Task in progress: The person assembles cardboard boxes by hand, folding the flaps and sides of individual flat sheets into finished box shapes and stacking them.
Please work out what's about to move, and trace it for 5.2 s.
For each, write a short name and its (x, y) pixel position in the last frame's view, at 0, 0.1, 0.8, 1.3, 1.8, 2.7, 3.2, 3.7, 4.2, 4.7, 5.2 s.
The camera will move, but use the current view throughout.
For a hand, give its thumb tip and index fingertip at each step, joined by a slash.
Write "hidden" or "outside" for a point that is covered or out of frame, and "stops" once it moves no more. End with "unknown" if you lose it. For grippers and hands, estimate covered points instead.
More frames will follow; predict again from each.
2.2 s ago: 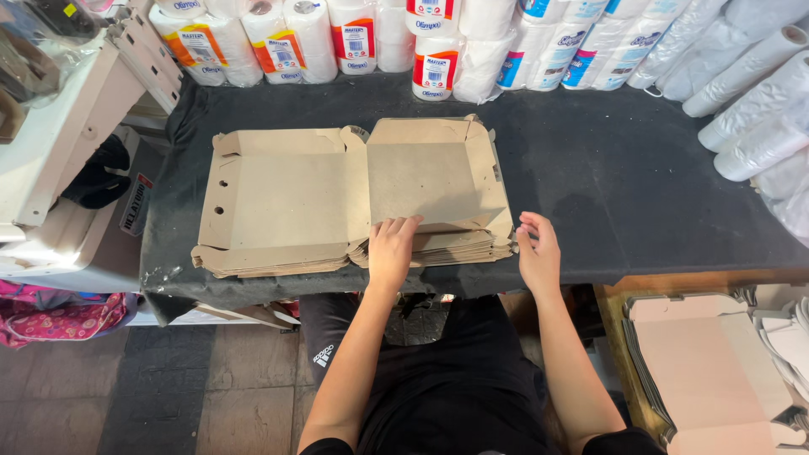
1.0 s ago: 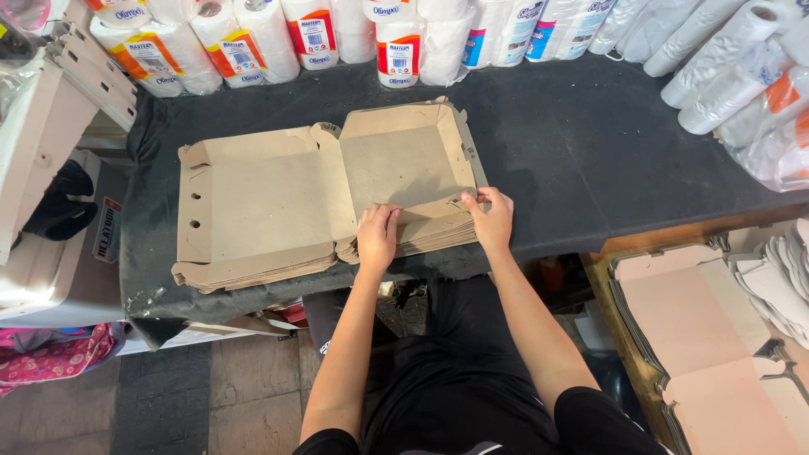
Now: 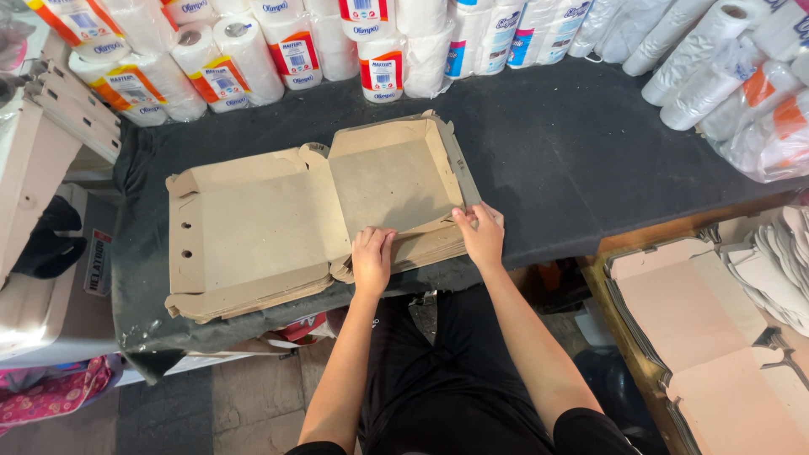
brown cardboard pizza box: (329, 210) (329, 211) (346, 240) (345, 244) (345, 241) (374, 227) (380, 229) (378, 227) (381, 225) (374, 221) (377, 219)
left hand: (393, 234)/(394, 235) (390, 236)/(393, 236) (394, 289)/(399, 288) (396, 287)/(400, 286) (403, 286)/(405, 286) (445, 258)/(452, 255) (412, 293)/(418, 283) (339, 313)/(334, 299) (341, 284)/(334, 279) (354, 275)/(351, 272) (357, 277)/(354, 276)
right hand: (451, 211)/(463, 214) (458, 206)/(460, 216) (480, 156)/(464, 158) (474, 168)/(466, 172) (466, 171)/(466, 175) (440, 276)/(433, 257) (409, 286)/(407, 262) (404, 268)/(399, 253) (413, 250)/(387, 262) (392, 261)/(399, 247) (404, 254)/(404, 250)

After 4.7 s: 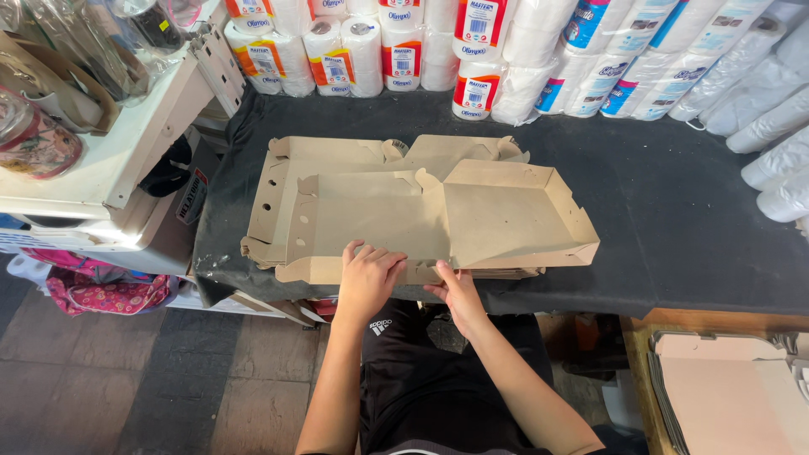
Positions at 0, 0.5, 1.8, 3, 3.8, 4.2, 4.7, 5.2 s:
brown cardboard pizza box: (435, 222) (438, 222) (439, 222) (465, 206) (481, 199) (481, 200) (477, 203) (474, 204)
left hand: (405, 264)/(402, 261) (406, 266)/(404, 266) (348, 266)/(343, 254) (424, 238)/(416, 212) (457, 246)/(451, 213) (454, 251)/(449, 220) (453, 257)/(448, 228) (454, 268)/(436, 237)
right hand: (440, 264)/(449, 254) (453, 261)/(452, 258) (447, 270)/(441, 271) (474, 279)/(463, 277) (467, 253)/(471, 232) (473, 253)/(471, 241) (473, 237)/(468, 226) (483, 193)/(478, 182)

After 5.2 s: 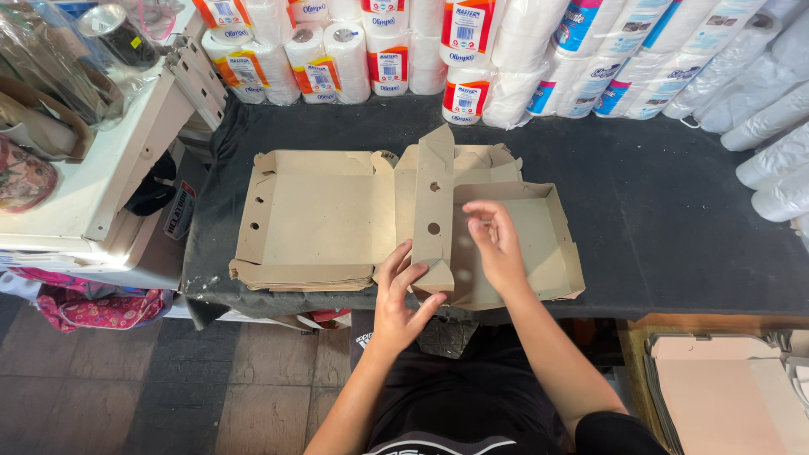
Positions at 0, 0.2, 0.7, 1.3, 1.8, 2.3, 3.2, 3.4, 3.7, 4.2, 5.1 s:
brown cardboard pizza box: (463, 230) (461, 233) (458, 232) (460, 232) (460, 233) (461, 237) (448, 242) (435, 243) (424, 243) stops
left hand: (444, 295)/(425, 266) (444, 299)/(421, 271) (444, 303)/(431, 277) (439, 298)/(428, 272) (437, 295)/(426, 271) (440, 295)/(428, 269) (423, 297)/(382, 277) (409, 297)/(370, 281) (385, 295)/(346, 283) (351, 303)/(322, 294) (333, 316)/(312, 307)
right hand: (472, 217)/(467, 204) (470, 166)/(465, 148) (456, 125)/(442, 115) (446, 150)/(441, 132) (454, 157)/(448, 137) (447, 162)/(445, 144) (444, 190)/(446, 172) (430, 202)/(437, 180) (408, 199)/(419, 188) (419, 194)/(424, 184) (422, 187)/(422, 180)

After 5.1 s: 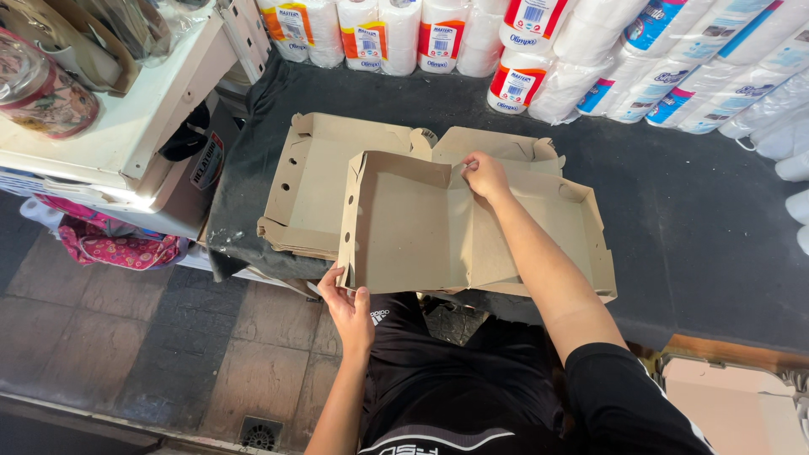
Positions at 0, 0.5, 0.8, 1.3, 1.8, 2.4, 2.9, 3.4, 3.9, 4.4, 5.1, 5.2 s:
brown cardboard pizza box: (460, 230) (462, 230) (463, 232) (467, 228) (471, 230) (477, 228) (489, 226) (515, 230) (562, 223) (572, 225) (560, 214) (554, 211)
left hand: (362, 288)/(341, 276) (364, 287)/(342, 276) (367, 279)/(345, 270) (404, 276)/(375, 256) (429, 272)/(396, 252) (413, 265)/(382, 248) (430, 267)/(401, 241) (463, 267)/(446, 229) (543, 286)/(552, 259) (565, 286)/(592, 265) (568, 295)/(569, 261) (552, 285)/(547, 253)
right hand: (463, 171)/(463, 164) (462, 169)/(460, 163) (460, 178)/(455, 175) (469, 179)/(465, 173) (471, 182)/(468, 169) (488, 170)/(484, 160) (602, 207)/(607, 194) (640, 251)/(633, 249) (642, 261)/(647, 234) (616, 277)/(625, 240) (573, 292)/(584, 246) (555, 296)/(570, 246)

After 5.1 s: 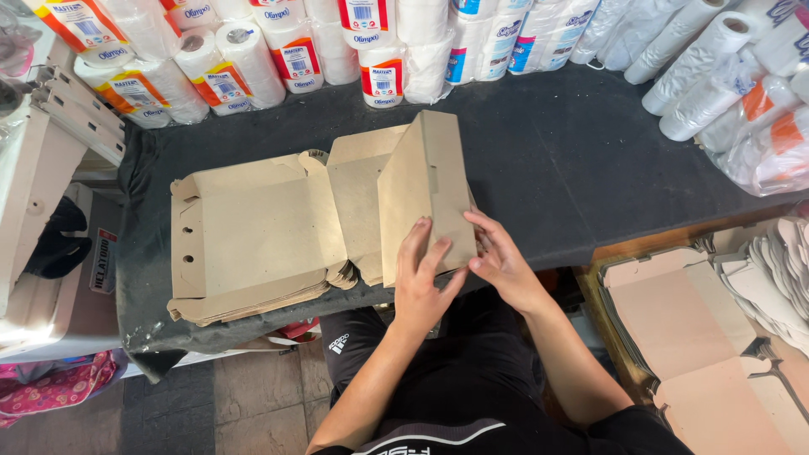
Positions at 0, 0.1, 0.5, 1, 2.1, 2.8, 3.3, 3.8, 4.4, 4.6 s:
brown cardboard pizza box: (430, 195) (424, 193) (421, 193) (477, 205) (577, 171) (593, 112) (605, 100) (609, 96) (600, 101) (600, 101)
left hand: (467, 264)/(449, 235) (451, 260)/(429, 235) (422, 261)/(378, 254) (443, 270)/(408, 262) (478, 264)/(464, 236) (467, 257)/(464, 236) (493, 245)/(487, 222) (533, 254)/(537, 220) (480, 249)/(484, 222) (455, 252)/(459, 233)
right hand: (465, 261)/(464, 214) (453, 271)/(454, 219) (439, 303)/(426, 297) (495, 279)/(489, 277) (575, 211)/(577, 223) (579, 154)/(588, 162) (566, 138)/(584, 140) (578, 136)/(592, 143) (529, 157)/(533, 152) (499, 180)/(494, 173)

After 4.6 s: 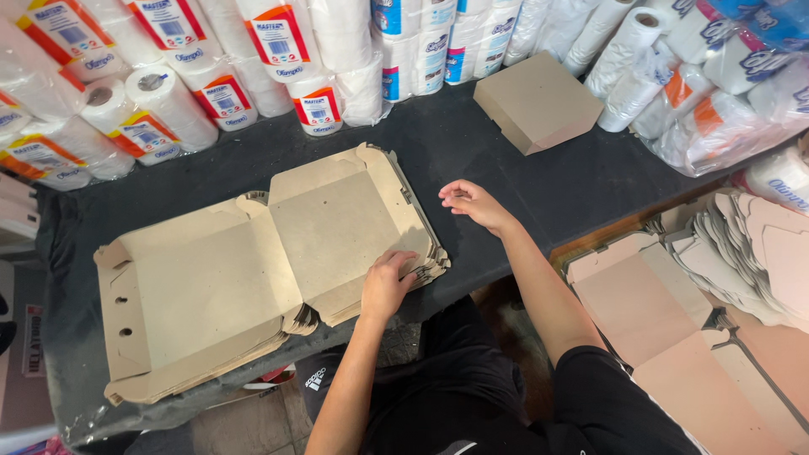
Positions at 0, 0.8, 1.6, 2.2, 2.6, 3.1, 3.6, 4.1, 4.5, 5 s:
brown cardboard pizza box: (278, 258) (278, 258) (271, 259) (271, 260) (272, 260) (273, 260) (273, 260) (266, 260) (271, 251) (259, 250)
left hand: (414, 277)/(415, 256) (394, 269)/(391, 264) (373, 253)/(370, 256) (375, 256)/(375, 259) (375, 255)/(375, 259) (379, 258)/(378, 261) (383, 272)/(384, 268) (362, 268)/(362, 264) (360, 279)/(359, 267) (315, 280)/(322, 264)
right hand: (445, 199)/(441, 191) (429, 243)/(424, 232) (402, 238)/(406, 229) (390, 247)/(395, 233) (407, 230)/(412, 222) (392, 252)/(398, 232) (402, 233)/(406, 223) (365, 163)/(370, 161) (369, 148)/(362, 129) (331, 135)/(334, 119)

